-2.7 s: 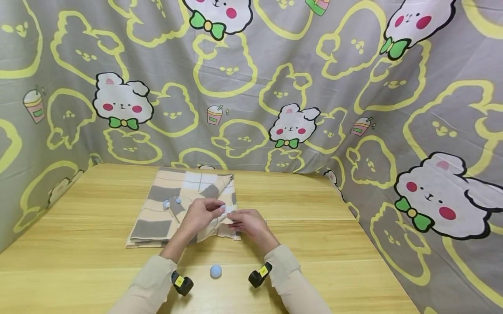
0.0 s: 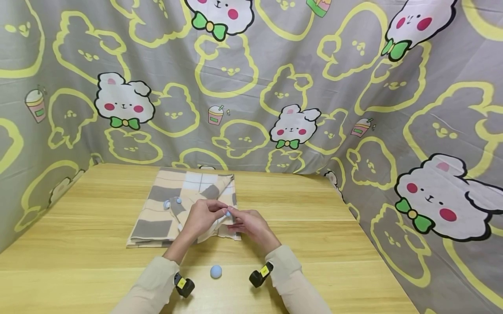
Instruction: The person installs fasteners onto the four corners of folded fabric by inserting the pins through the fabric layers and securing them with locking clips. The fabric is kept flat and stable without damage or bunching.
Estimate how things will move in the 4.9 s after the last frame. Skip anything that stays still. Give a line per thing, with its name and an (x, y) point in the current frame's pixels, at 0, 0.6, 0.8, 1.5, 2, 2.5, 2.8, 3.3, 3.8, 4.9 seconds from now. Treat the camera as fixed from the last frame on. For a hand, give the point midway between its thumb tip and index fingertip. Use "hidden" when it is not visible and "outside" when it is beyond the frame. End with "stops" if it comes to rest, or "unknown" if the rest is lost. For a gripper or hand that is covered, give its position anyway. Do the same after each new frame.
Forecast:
blue round fastener: (229, 214) (229, 216) (229, 215) (227, 213) (227, 214) (227, 214) (216, 205) (186, 191) (178, 194) (185, 199)
left hand: (227, 210) (227, 212) (228, 214) (226, 217) (224, 217) (223, 217) (211, 207) (180, 196) (171, 197) (177, 205)

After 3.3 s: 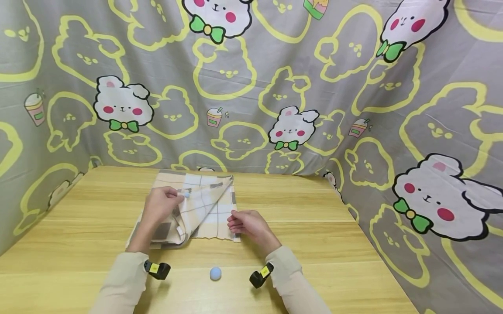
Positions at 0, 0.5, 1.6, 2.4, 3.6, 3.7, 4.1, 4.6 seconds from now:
blue round fastener: (185, 193) (177, 196) (183, 201) (186, 205) stops
left hand: (179, 198) (170, 199) (176, 207) (174, 203) (223, 237) (223, 238) (223, 241) (227, 236)
right hand: (229, 218) (229, 218) (229, 218) (232, 216) (237, 221) (237, 220) (235, 226) (230, 224)

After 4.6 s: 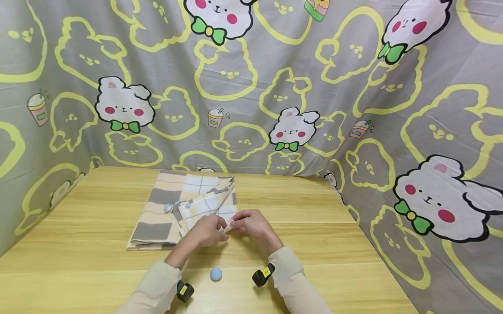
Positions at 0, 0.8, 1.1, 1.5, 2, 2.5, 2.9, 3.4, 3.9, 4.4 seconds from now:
left hand: (227, 237) (226, 225) (225, 224) (224, 223) (223, 222) (224, 223) (224, 223) (225, 223) stops
right hand: (231, 225) (250, 210) (261, 225) (264, 227) (249, 226) (231, 229) (228, 230) (227, 228) stops

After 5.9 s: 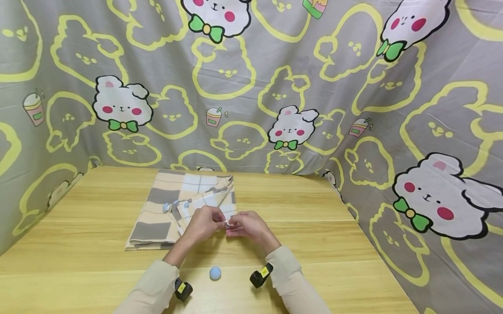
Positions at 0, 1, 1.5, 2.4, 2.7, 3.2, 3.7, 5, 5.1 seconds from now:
blue round fastener: (215, 273) (215, 273) (215, 273) (215, 273) (215, 273) hidden hidden (223, 210) (223, 210)
left hand: (224, 226) (224, 228) (223, 226) (226, 236) (222, 264) (217, 276) (220, 259) (225, 212) (225, 212)

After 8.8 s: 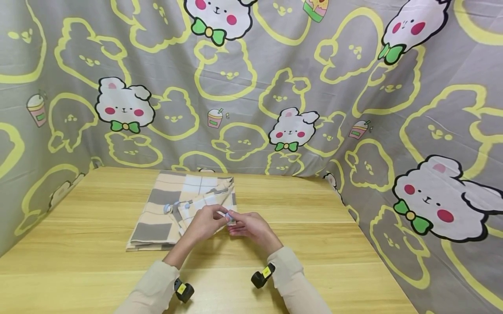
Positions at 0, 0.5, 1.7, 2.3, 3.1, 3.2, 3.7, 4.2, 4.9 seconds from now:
blue round fastener: (229, 217) (229, 219) (229, 223) (232, 230) (229, 235) stops
left hand: (229, 218) (229, 221) (230, 226) (231, 236) (218, 214) (211, 207) (185, 198) (182, 206) (183, 209)
right hand: (227, 218) (227, 220) (228, 223) (231, 223) (230, 229) stops

